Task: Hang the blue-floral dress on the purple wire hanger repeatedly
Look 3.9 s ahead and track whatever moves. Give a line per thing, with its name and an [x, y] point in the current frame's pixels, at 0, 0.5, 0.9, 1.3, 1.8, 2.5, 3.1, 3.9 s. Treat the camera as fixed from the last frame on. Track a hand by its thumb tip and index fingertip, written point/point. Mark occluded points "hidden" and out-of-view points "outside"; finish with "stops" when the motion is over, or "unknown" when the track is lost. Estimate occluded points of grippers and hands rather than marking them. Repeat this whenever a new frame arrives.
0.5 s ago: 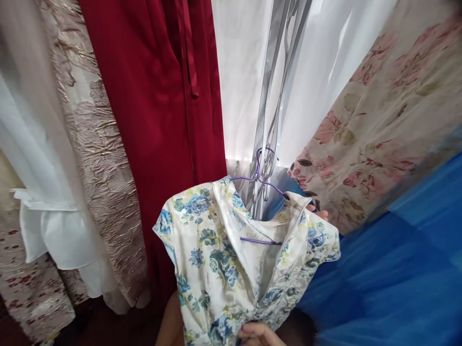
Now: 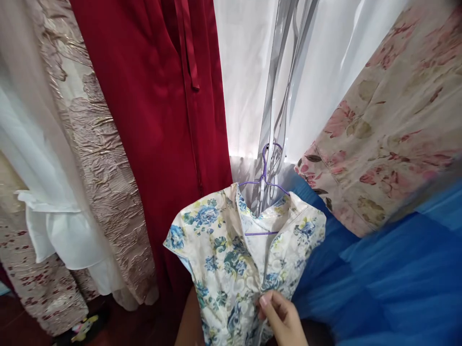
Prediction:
blue-floral white dress: [238, 264] [236, 266] [249, 254] [251, 252] [245, 250] [247, 248] [261, 264] [266, 252]
right hand: [264, 293]/[265, 312] [270, 300]/[274, 311] [257, 312]/[261, 326] [262, 310]/[269, 333] [262, 259]/[265, 281] [273, 209]/[268, 222] [272, 238]/[278, 257] [255, 291]/[264, 315]

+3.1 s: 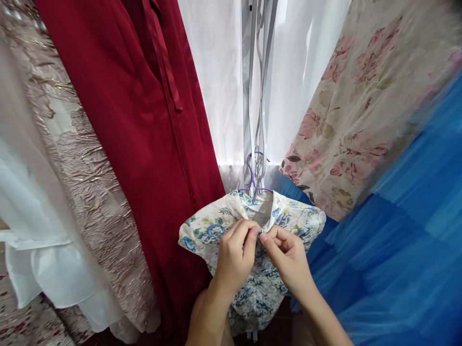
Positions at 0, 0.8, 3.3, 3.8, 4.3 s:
blue-floral white dress: [256, 259] [262, 251] [287, 338] [287, 303] [259, 282]
left hand: [255, 229]/[259, 235] [196, 226]/[199, 230] [278, 318]/[277, 315] [254, 299]/[239, 311] unknown
right hand: [263, 234]/[271, 251] [256, 287]/[266, 309] outside [326, 266]/[323, 271] [290, 200]/[283, 199]

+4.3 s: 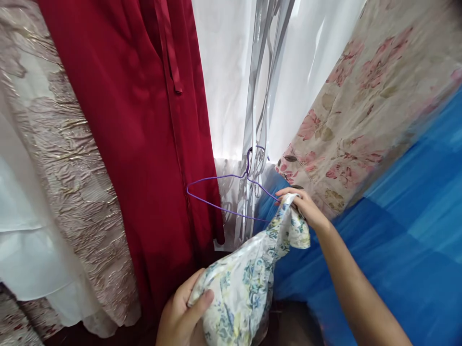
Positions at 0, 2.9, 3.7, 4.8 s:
blue-floral white dress: [249, 279] hidden [235, 259] [254, 244]
purple wire hanger: [244, 185] hidden [266, 182] [266, 182]

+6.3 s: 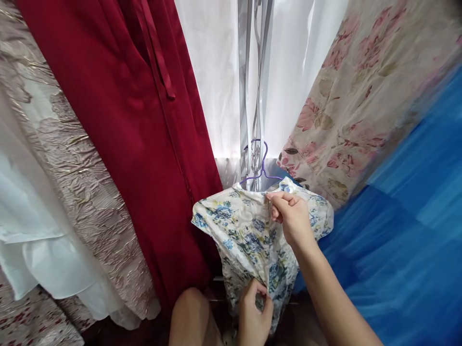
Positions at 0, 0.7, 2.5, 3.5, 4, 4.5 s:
blue-floral white dress: [258, 245] [259, 249] [288, 248] [297, 313] [304, 309] [310, 304]
left hand: [264, 297]/[266, 298] [261, 199]/[264, 197] [255, 247]/[259, 251] [268, 285]/[272, 291] unknown
right hand: [267, 196]/[267, 202] [267, 202]/[265, 207] [286, 270]/[286, 276] unknown

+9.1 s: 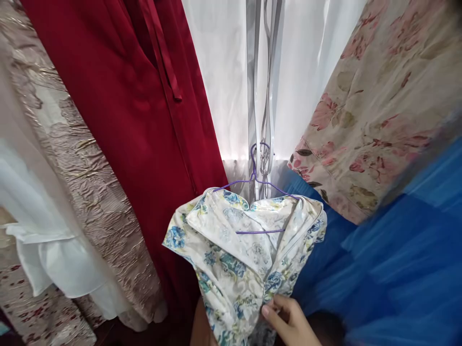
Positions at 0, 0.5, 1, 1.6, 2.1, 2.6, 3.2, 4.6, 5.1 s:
blue-floral white dress: [245, 261] [248, 257] [249, 260] [251, 246] [251, 256] [257, 248] [257, 240] [280, 260] [283, 328]
right hand: [263, 310]/[265, 319] [265, 283]/[268, 295] [268, 284]/[272, 295] [264, 299]/[267, 309] [260, 256]/[258, 265] [253, 214]/[252, 221] [263, 236]/[266, 251] [282, 278]/[284, 296] [278, 330]/[280, 327]

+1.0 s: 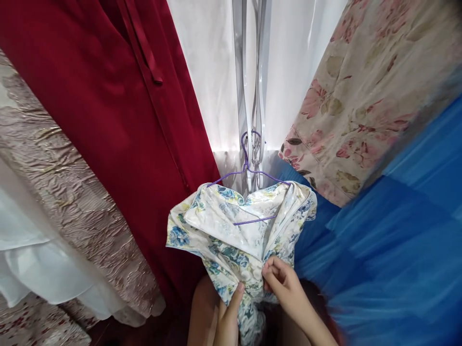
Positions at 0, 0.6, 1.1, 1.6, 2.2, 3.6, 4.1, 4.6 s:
blue-floral white dress: [244, 248] [245, 234] [246, 244] [251, 236] [251, 228] [273, 245] [278, 305] [313, 313]
right hand: [263, 268]/[267, 277] [259, 281]/[263, 290] [254, 243]/[253, 252] [247, 203]/[245, 210] [257, 223]/[260, 237] [276, 261]/[278, 276] [273, 307]/[275, 304] [324, 270]/[313, 292]

